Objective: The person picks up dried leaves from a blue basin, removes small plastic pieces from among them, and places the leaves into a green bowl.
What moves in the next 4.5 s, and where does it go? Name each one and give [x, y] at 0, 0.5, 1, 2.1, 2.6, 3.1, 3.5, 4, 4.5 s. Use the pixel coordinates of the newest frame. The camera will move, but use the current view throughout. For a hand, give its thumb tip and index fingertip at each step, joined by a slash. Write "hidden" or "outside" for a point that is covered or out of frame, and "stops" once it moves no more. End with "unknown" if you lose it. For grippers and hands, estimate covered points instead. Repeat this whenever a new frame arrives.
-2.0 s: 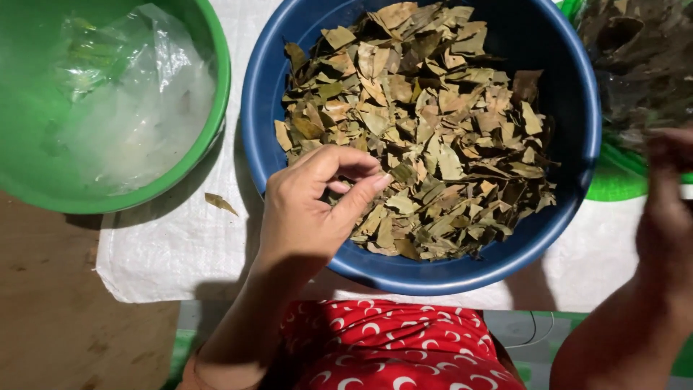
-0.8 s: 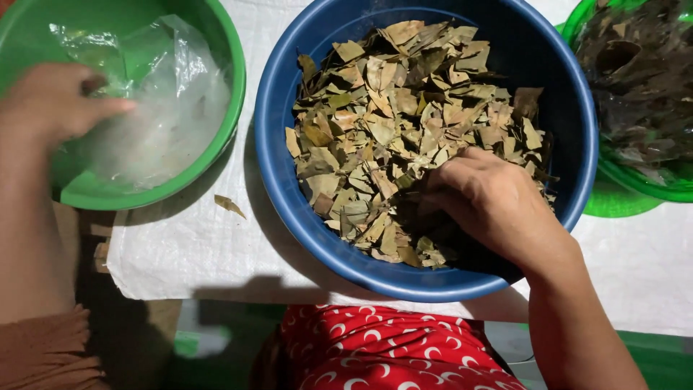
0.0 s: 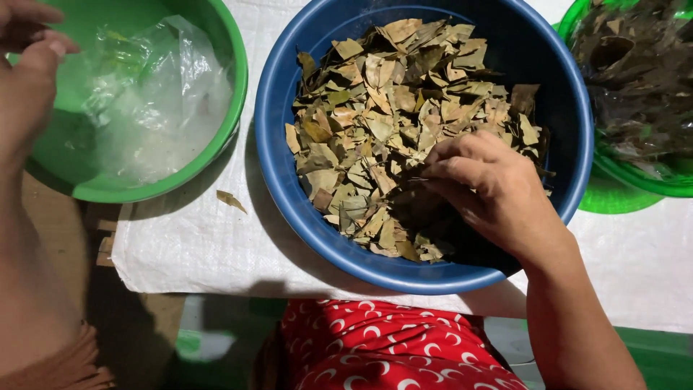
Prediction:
small clear plastic bag: [78, 70] [351, 122] [412, 126] [430, 166] [437, 157] [405, 147] [404, 148] [422, 164] [427, 183]
yellowish dried leaf piece: hidden hidden hidden hidden hidden hidden hidden [442, 136] [432, 167]
left hand: [53, 39]/[55, 19] [333, 86]/[333, 57] [398, 100]/[418, 79] [417, 154]/[407, 172] [438, 181]/[428, 130] [394, 156]/[400, 155] [389, 155]/[407, 149] [405, 170]/[416, 170] [420, 191]/[424, 166]
right hand: [431, 188]/[424, 173] [434, 215]/[435, 108] [409, 190]/[401, 142] [450, 143]/[442, 175] [452, 127]/[483, 188] [463, 201]/[412, 194] [481, 164]/[461, 152] [464, 133]/[473, 134] [447, 156]/[453, 149]

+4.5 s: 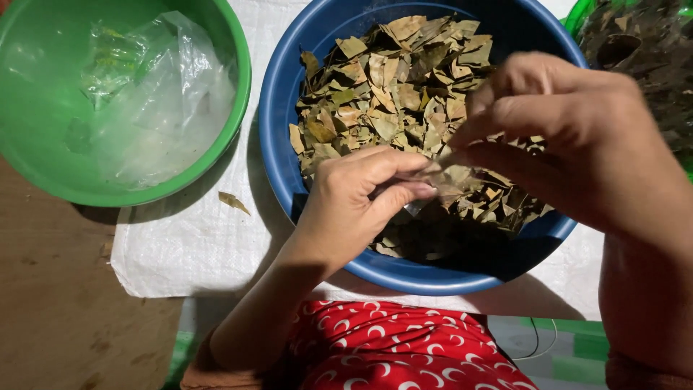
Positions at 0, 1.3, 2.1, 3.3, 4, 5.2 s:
small clear plastic bag: [435, 184] [422, 166] [418, 181] [409, 173] stops
yellowish dried leaf piece: [442, 168] [405, 180] [412, 189] [390, 188] stops
bunch of dried leaf pieces: hidden hidden hidden hidden [458, 188] [494, 156]
left hand: [428, 192]/[433, 167] [409, 172]/[413, 157] [412, 170]/[416, 155] [399, 159]/[407, 148] [398, 160]/[408, 149] [405, 162]/[414, 147]
right hand: [457, 156]/[463, 149] [470, 181]/[459, 172] [502, 163]/[488, 142] [489, 164]/[475, 140] [470, 187]/[453, 178] [506, 167]/[504, 158]

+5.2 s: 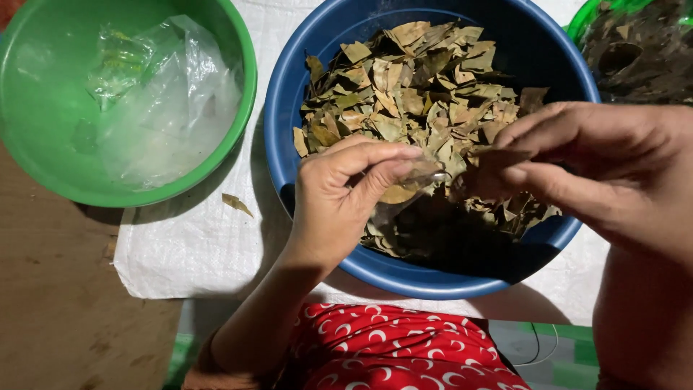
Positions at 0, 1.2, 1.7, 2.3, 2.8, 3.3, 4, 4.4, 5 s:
small clear plastic bag: [413, 182] [417, 180] [418, 179] [426, 186] [418, 189] [437, 196] [439, 185] [423, 196] [443, 177]
bunch of dried leaf pieces: [496, 163] [531, 180] [525, 156] [455, 171] [431, 171] [454, 184] [443, 182] hidden hidden
left hand: [407, 167]/[417, 153] [416, 172]/[420, 146] [415, 169]/[423, 149] [434, 190]/[439, 155] [429, 181]/[431, 153] [459, 204]/[447, 121] [458, 207]/[452, 147] [428, 209]/[435, 206] [461, 189]/[460, 155]
right hand: [508, 173]/[505, 165] [553, 176]/[547, 147] [514, 180]/[520, 159] [465, 186]/[457, 182] [449, 195]/[428, 167] [468, 192]/[468, 188] [474, 186]/[479, 171] [430, 218]/[430, 201] [459, 182]/[463, 175]

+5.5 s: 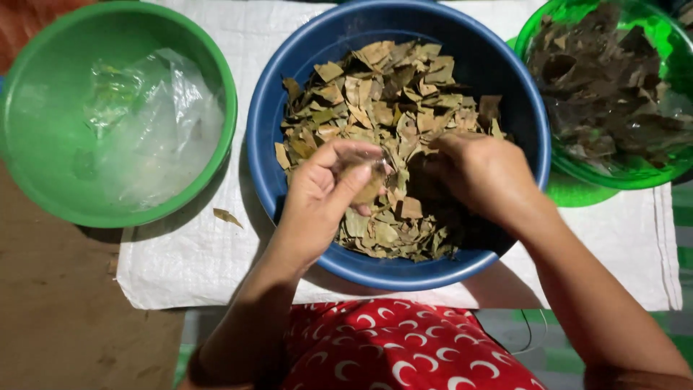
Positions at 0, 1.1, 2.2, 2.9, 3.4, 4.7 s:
small clear plastic bag: [366, 179] [389, 189] [379, 186] [401, 198] [401, 204] hidden
small dried leaf piece: hidden [414, 165] [387, 182] hidden hidden hidden
left hand: [366, 172]/[377, 154] [402, 199]/[399, 170] [405, 200]/[369, 114] [405, 214]/[421, 155] [387, 209]/[396, 145] [380, 218]/[377, 172]
right hand: [421, 167]/[429, 146] [432, 162]/[425, 155] [397, 197]/[386, 188] [402, 198]/[424, 202] [419, 202]/[417, 201] [584, 167]/[565, 163]

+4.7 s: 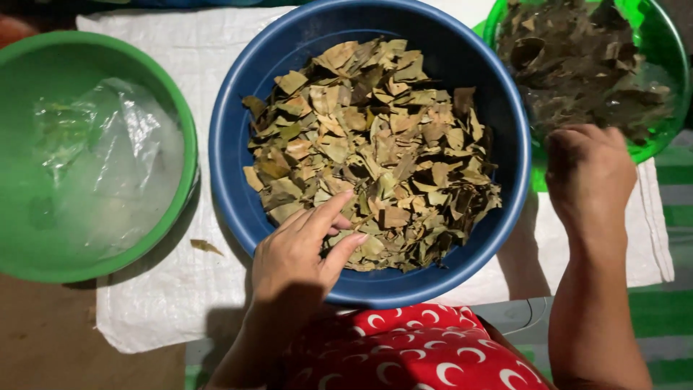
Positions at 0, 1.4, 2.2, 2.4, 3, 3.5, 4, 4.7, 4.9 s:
small clear plastic bag: hidden [46, 137] [30, 143] [129, 141] [371, 168] [371, 183] [379, 185] [376, 200] [379, 194]
broad olive dried leaf: hidden [401, 174] [400, 177] [402, 182] [380, 190] [400, 186] [409, 169] [404, 170] [402, 170]
left hand: [360, 238]/[352, 189] [22, 121]/[15, 106] [27, 99]/[14, 97] [131, 96]/[127, 83] [361, 198]/[361, 159] [356, 185]/[361, 179] [357, 190]/[350, 187] [366, 200]/[358, 192] [359, 197]/[354, 191]
right hand: [565, 153]/[546, 151] [416, 191]/[414, 167] [423, 190]/[421, 191] [415, 201]/[416, 177] [379, 204]/[382, 194] [402, 199]/[405, 190] [425, 160]/[425, 155] [383, 199]/[387, 192] [425, 166]/[412, 166]

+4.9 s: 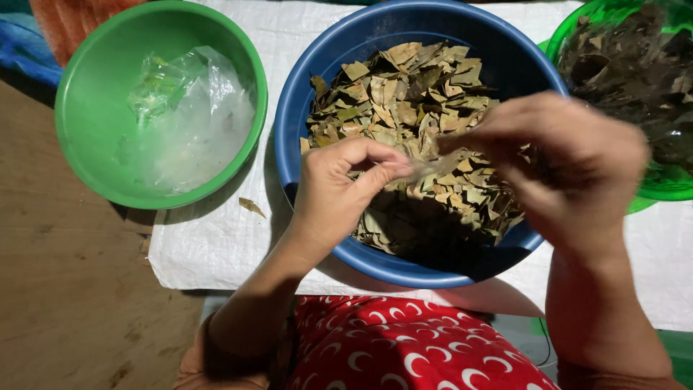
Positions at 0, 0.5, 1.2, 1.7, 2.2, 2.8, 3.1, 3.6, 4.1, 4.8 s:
small clear plastic bag: [427, 167] [392, 117] [419, 117] [411, 122] [412, 121] [422, 124] [423, 135] [417, 135] [389, 118] [410, 114]
broad olive dried leaf: [455, 143] [421, 93] [441, 130] [466, 66] [436, 82] [425, 130] [424, 133] [423, 137] [390, 111] [410, 106]
left hand: [407, 168]/[404, 161] [386, 125]/[380, 117] [408, 125]/[403, 118] [396, 111]/[407, 113] [401, 118]/[404, 109] [412, 120]/[417, 117] [440, 135]/[427, 107] [388, 141]/[389, 138] [362, 135]/[376, 125] [386, 134]/[392, 121]
right hand: [476, 143]/[466, 139] [441, 74]/[458, 78] [441, 118]/[444, 123] [507, 59]/[519, 43] [436, 51]/[464, 70] [437, 126]/[429, 114] [431, 146]/[442, 137] [451, 127]/[435, 120] [421, 168]/[414, 164] [501, 83]/[527, 75]

